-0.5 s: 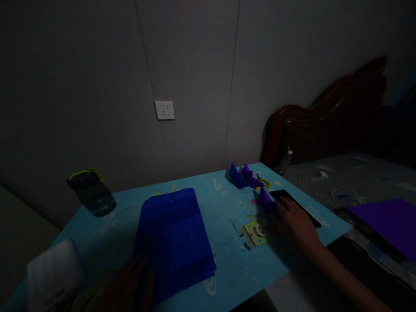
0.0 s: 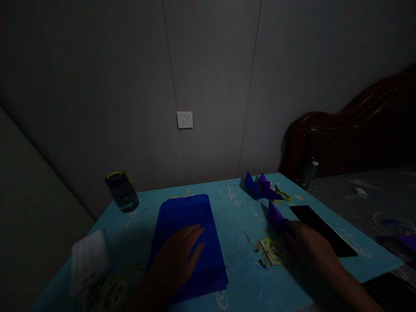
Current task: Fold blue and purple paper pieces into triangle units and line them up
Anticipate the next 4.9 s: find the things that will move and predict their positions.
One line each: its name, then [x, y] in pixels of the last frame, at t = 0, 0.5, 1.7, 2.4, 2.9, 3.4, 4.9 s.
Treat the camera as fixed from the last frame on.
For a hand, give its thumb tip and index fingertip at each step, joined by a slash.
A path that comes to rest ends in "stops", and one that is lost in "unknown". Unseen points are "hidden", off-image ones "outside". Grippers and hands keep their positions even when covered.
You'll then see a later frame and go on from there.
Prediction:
purple origami paper boat: [281, 222] [196, 206] [197, 233] [193, 232] [194, 234] [190, 239] [201, 222]
left hand: [199, 247]/[205, 231] [192, 227]/[194, 214] [194, 229]/[195, 216] [183, 221]/[182, 213] [187, 224]/[186, 215] [190, 229]/[186, 219] [190, 227]/[189, 211]
right hand: [288, 233]/[283, 228] [204, 219]/[197, 214] [197, 234]/[198, 222] [204, 225]/[200, 217] [205, 226]/[198, 222] [202, 238]/[191, 228] [208, 218]/[211, 208]

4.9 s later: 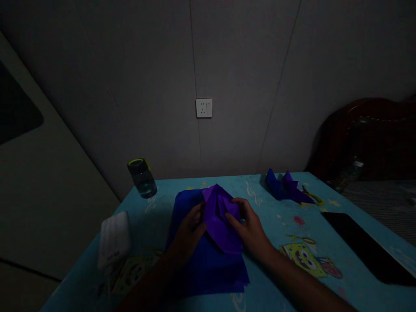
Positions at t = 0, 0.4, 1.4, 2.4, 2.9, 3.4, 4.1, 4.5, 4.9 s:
purple origami paper boat: [220, 218] [223, 218] [222, 206] [217, 200] [197, 193] [205, 235] [205, 243] [204, 239] [203, 237]
left hand: [207, 222]/[206, 205] [209, 225]/[209, 207] [188, 202]/[189, 198] [191, 210]/[190, 205] [187, 203]/[188, 203] unknown
right hand: [227, 214]/[230, 204] [233, 211]/[235, 204] [260, 189]/[256, 194] [264, 185]/[260, 188] [261, 196]/[237, 192] [234, 235]/[222, 221] [239, 264]/[237, 217] [239, 259]/[226, 233] [239, 260]/[228, 249]

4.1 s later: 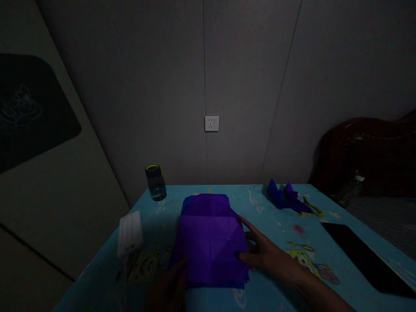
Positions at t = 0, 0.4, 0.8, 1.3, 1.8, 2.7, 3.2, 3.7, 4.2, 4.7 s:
purple origami paper boat: [210, 241] [208, 238] [206, 235] [199, 231] [200, 233] [200, 234] [209, 236] [222, 249] [228, 221] [220, 218]
left hand: [186, 273]/[188, 260] [190, 283]/[194, 270] [183, 279]/[187, 268] [186, 259]/[191, 245] [208, 265]/[208, 240] [194, 251]/[195, 233] [185, 241]/[184, 230] [184, 242]/[187, 234] [202, 214]/[201, 208] [195, 209]/[188, 199]
right hand: [239, 256]/[239, 219] [240, 258]/[229, 234] [240, 259]/[230, 249] [210, 245]/[203, 224] [209, 235]/[204, 221] [215, 201]/[211, 195] [230, 222]/[226, 220] [235, 221]/[230, 218] [239, 213]/[239, 204] [280, 200]/[279, 194]

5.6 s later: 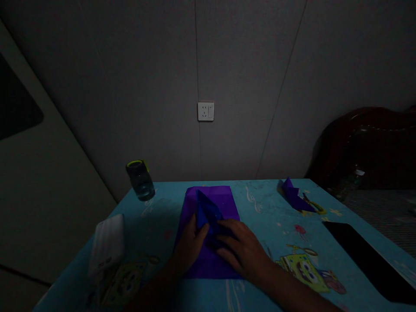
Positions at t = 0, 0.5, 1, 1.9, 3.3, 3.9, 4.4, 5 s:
blue origami paper boat: [209, 217] [220, 232] [223, 231] [221, 233] [222, 231] [227, 220] [228, 209] [212, 202]
left hand: [207, 223]/[206, 211] [215, 230]/[215, 212] [219, 235]/[216, 210] [202, 221]/[206, 222] [206, 219]/[208, 211] [203, 218]/[203, 216] [188, 208]/[188, 205] [177, 207]/[177, 204]
right hand: [220, 249]/[216, 239] [227, 232]/[226, 225] [229, 229]/[231, 225] [234, 229]/[228, 222] [236, 230]/[227, 220] [250, 210]/[244, 206] [270, 199]/[264, 193] [257, 210]/[256, 219]

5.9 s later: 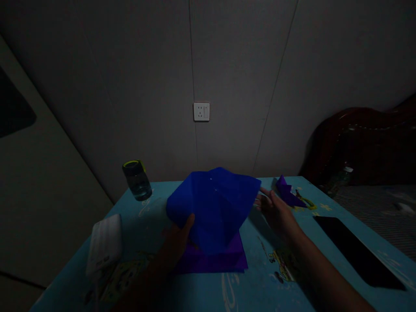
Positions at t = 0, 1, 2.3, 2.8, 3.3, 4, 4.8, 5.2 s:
blue origami paper boat: [214, 207] [209, 224] [203, 231] [206, 230] stops
purple origami paper boat: [287, 192] [287, 192] [287, 192] [287, 192] [287, 192] [287, 192] [246, 187] [203, 197]
left hand: [193, 218]/[191, 216] [187, 233]/[189, 229] [192, 266]/[193, 247] [191, 268]/[192, 248] [189, 263]/[182, 244] [187, 263]/[184, 244] [198, 261]/[200, 240] [198, 204]/[197, 204]
right hand: [268, 191]/[258, 193] [241, 239]/[241, 212] [182, 205]/[185, 192] [186, 202]/[187, 193] [235, 217]/[233, 208] [239, 221]/[236, 209] [259, 206]/[254, 201] [217, 225]/[212, 221]

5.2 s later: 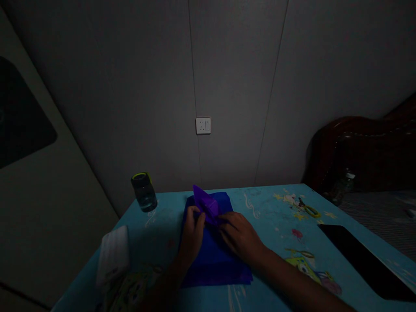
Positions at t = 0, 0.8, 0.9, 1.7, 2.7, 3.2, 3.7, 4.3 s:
purple origami paper boat: [207, 206] [222, 232] [223, 233] [223, 230] [231, 221] [223, 209] [211, 203] [230, 240]
left hand: [203, 213]/[202, 213] [217, 235]/[217, 228] [219, 236]/[218, 230] [210, 228]/[210, 219] [208, 219]/[210, 223] [190, 212]/[191, 213] unknown
right hand: [222, 233]/[216, 229] [226, 230]/[223, 221] [223, 233]/[224, 221] [237, 220]/[229, 216] [251, 205]/[244, 204] [262, 198]/[255, 200] [255, 212]/[252, 209] [263, 198]/[261, 196]

